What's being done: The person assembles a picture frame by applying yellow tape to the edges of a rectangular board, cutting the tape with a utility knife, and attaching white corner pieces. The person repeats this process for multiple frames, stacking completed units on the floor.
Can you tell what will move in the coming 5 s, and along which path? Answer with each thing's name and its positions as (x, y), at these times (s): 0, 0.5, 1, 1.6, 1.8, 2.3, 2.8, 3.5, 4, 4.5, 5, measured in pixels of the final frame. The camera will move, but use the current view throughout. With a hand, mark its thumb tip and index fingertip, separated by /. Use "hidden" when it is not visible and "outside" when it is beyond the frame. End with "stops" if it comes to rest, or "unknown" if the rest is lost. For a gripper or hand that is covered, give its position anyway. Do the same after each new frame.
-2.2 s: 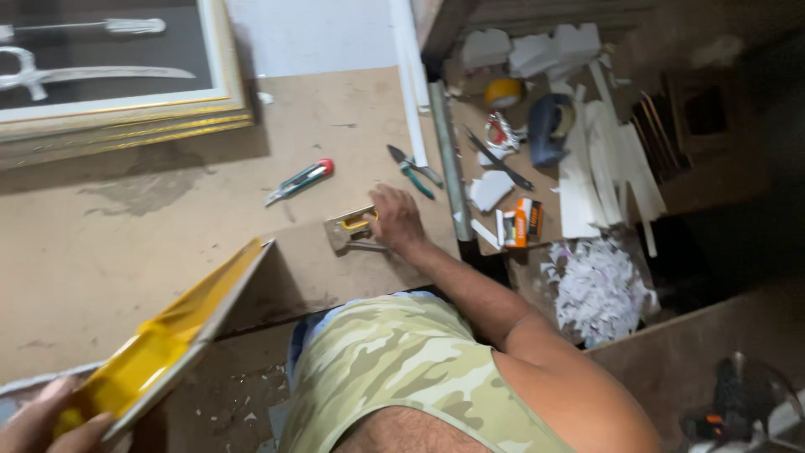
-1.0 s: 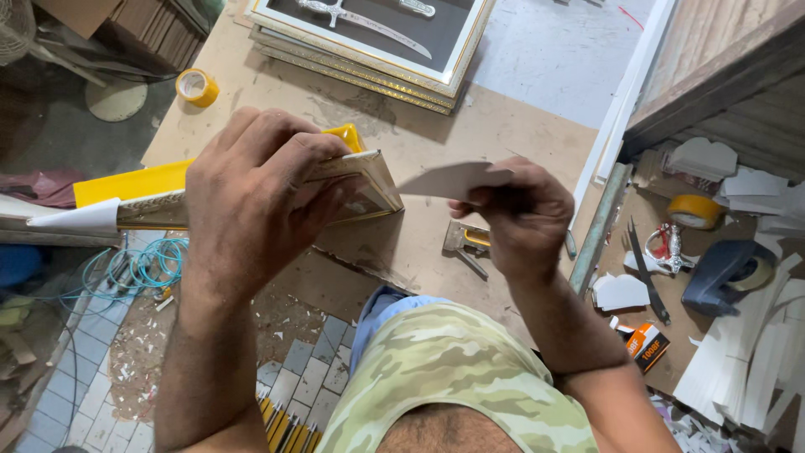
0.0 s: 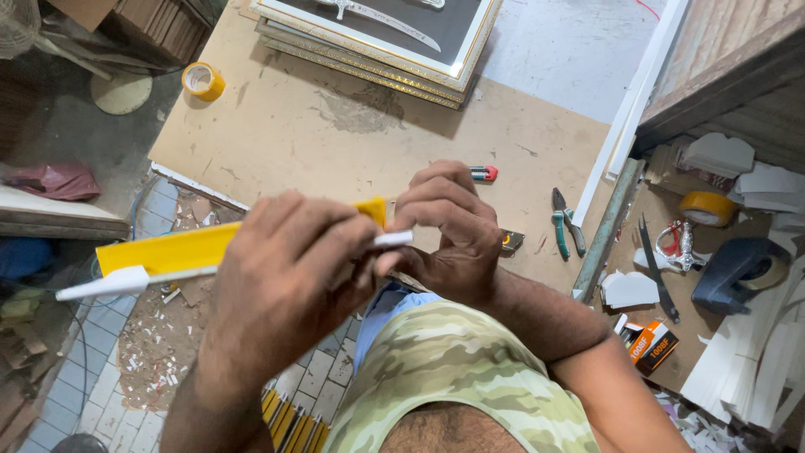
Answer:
yellow-taped picture frame: (220, 252) (315, 268) (311, 205) (318, 209) (319, 213) (323, 213) (326, 208) (318, 204) (298, 318) outside outside
white corner piece: (392, 238) (420, 337) (418, 262) (431, 247) (433, 248) (429, 246) (431, 245) (429, 255) (424, 312) hidden hidden
staple gun: (508, 242) (508, 242) (508, 242) (485, 234) (472, 238) (448, 257) (448, 256) (483, 253) hidden hidden hidden
left hand: (385, 267)/(362, 231) (295, 366)/(288, 299) (376, 284)/(380, 255) (434, 258)/(425, 243) (434, 260)/(426, 246) (432, 257)/(425, 246) (433, 258)/(426, 242) (351, 279)/(344, 275) (246, 399)/(269, 364) outside outside
right hand: (366, 268)/(392, 222) (424, 359)/(437, 318) (431, 260)/(425, 257) (454, 259)/(445, 238) (472, 259)/(485, 239) (448, 269)/(463, 261) (435, 263)/(453, 262) (449, 227)/(466, 208) (353, 212)/(351, 230) outside outside

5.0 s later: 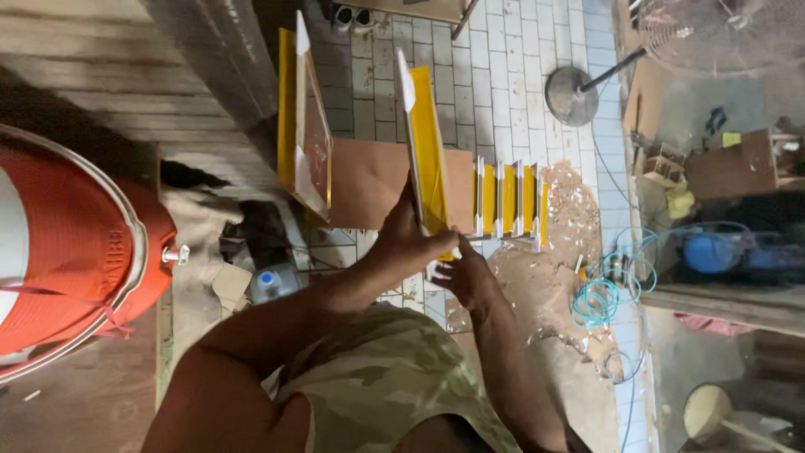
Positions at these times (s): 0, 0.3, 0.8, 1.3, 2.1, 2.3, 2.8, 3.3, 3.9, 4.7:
yellow-taped picture frame: (425, 157) (394, 128) (374, 138) (340, 107) (329, 105) (333, 102) (356, 102) (325, 109) stops
left hand: (457, 236)/(435, 169) (426, 202)/(402, 147) (354, 238)/(354, 235) (323, 235)/(322, 228) (347, 242)/(343, 233) (362, 241)/(357, 229) (329, 218)/(308, 220) (321, 199)/(304, 200) (337, 213)/(300, 187) (346, 206)/(317, 191)
right hand: (459, 232)/(442, 237) (403, 152)/(406, 156) (392, 127)/(405, 133) (327, 100)/(353, 108) (329, 173)/(354, 156) (342, 181)/(365, 163) (328, 137)/(368, 100) (308, 139)/(354, 96) (306, 111)/(343, 86) (296, 95)/(325, 66)

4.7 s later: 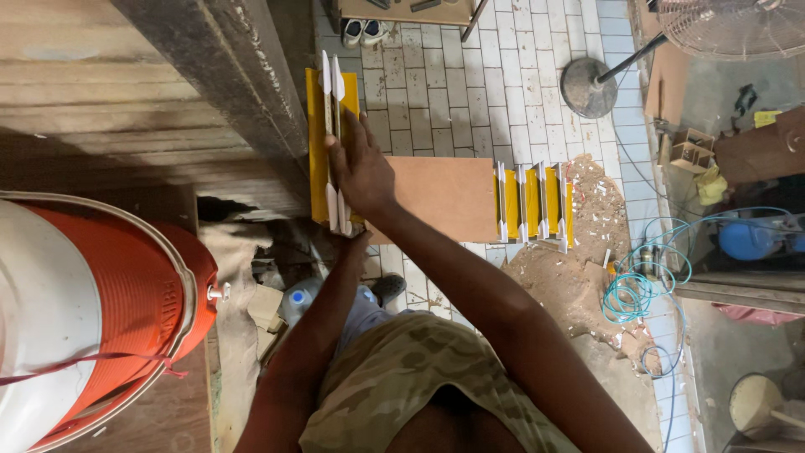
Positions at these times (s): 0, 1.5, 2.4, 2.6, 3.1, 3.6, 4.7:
yellow-taped picture frame: (347, 145) (402, 212) hidden hidden hidden hidden hidden
left hand: (374, 228)/(344, 214) (491, 290)/(491, 278) outside outside outside outside outside
right hand: (328, 140)/(353, 106) outside outside outside outside outside outside

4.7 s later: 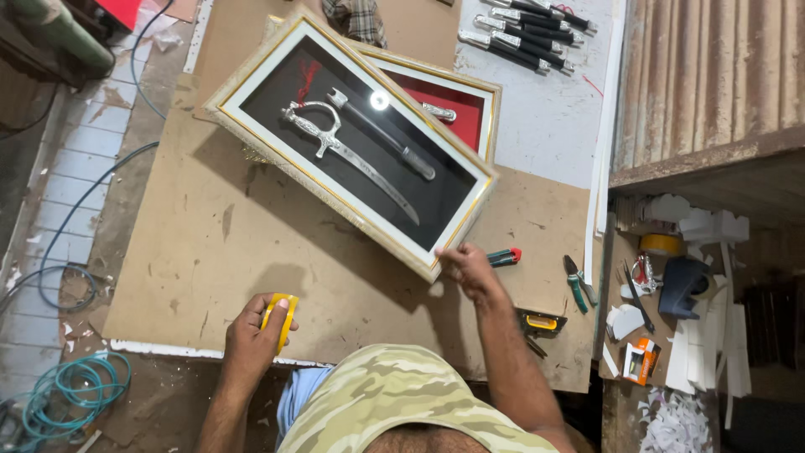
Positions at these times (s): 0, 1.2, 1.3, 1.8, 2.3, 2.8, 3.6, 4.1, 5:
yellow tape roll: (278, 320) outside outside outside outside (438, 432) (425, 442) (414, 418) (416, 415)
gold picture frame with sword and brown backing: (355, 142) (314, 292) (313, 341) (340, 356) (322, 341) (345, 383) stops
left hand: (284, 302)/(288, 303) outside outside outside outside/(395, 451) (446, 421)/(441, 414) (436, 425)/(429, 421) (420, 402)/(414, 399) (415, 398)/(411, 397)
right hand: (443, 251)/(444, 250) (450, 330)/(446, 310) (450, 340)/(443, 328) (446, 359)/(429, 357) (423, 359)/(400, 353) (457, 417)/(445, 403) (460, 310)/(463, 305) (444, 293)/(445, 289) (441, 297)/(447, 268)

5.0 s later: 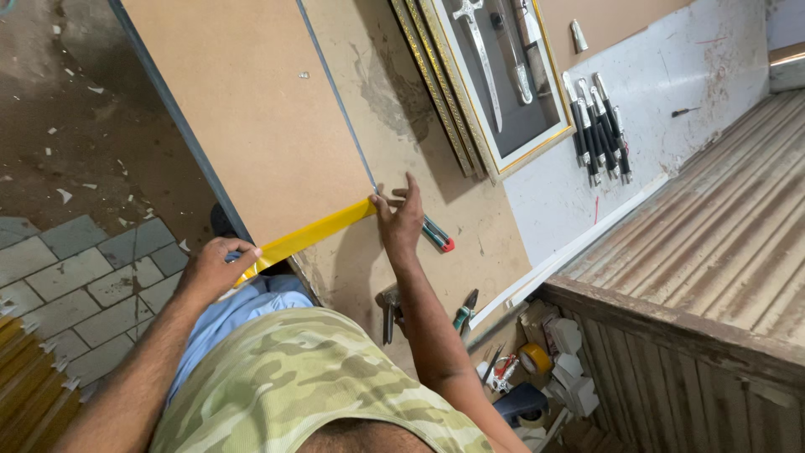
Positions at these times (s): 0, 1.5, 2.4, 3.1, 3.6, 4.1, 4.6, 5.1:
yellow tape roll: (239, 269) (238, 268) (201, 237) (238, 211) (239, 212) (254, 216) (283, 207) (237, 154)
gold picture frame with sword and brown backing: (245, 107) (245, 107) (242, 131) (249, 111) (249, 90) (245, 89) (265, 90) (265, 62)
teal and red utility knife: (435, 233) (266, 269) (290, 146) (328, 152) stops
left hand: (256, 253)/(251, 253) (251, 251)/(252, 249) (221, 236)/(206, 220) (273, 250)/(267, 222) (263, 252)/(270, 221) (276, 257)/(284, 225) (302, 231)/(303, 204) (235, 169)/(268, 157)
right hand: (373, 196)/(401, 180) (274, 282)/(276, 253) (291, 189)/(282, 161) (353, 208)/(332, 193) (285, 245)/(273, 230) (414, 181)/(424, 176) (297, 267)/(319, 283) (245, 166)/(268, 155)

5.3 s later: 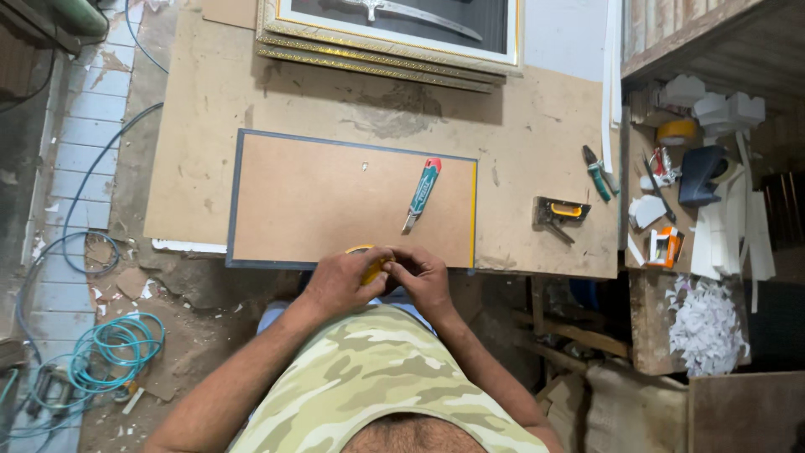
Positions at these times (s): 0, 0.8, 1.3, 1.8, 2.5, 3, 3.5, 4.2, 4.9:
yellow tape roll: (369, 264) (188, 271) (203, 271) (201, 269) (201, 270) (202, 263) (204, 264) (212, 265) (232, 270)
teal and red utility knife: (423, 193) (423, 193) (423, 193) (423, 193) (423, 193) (423, 193) (423, 193) (423, 193) (270, 275)
left hand: (386, 277)/(392, 251) (211, 285)/(209, 271) (225, 272)/(213, 265) (227, 266)/(217, 267) (228, 261)/(223, 261) (229, 259)/(225, 259) (230, 258)/(227, 257) (233, 260)/(229, 258) (247, 263)/(246, 258)
right hand: (390, 266)/(387, 254) (473, 278)/(472, 280) (473, 273)/(474, 276) (475, 269)/(475, 272) (474, 268)/(475, 273) (474, 266)/(475, 272) (311, 269)/(320, 240) (463, 266)/(499, 248) (258, 268)/(272, 263)

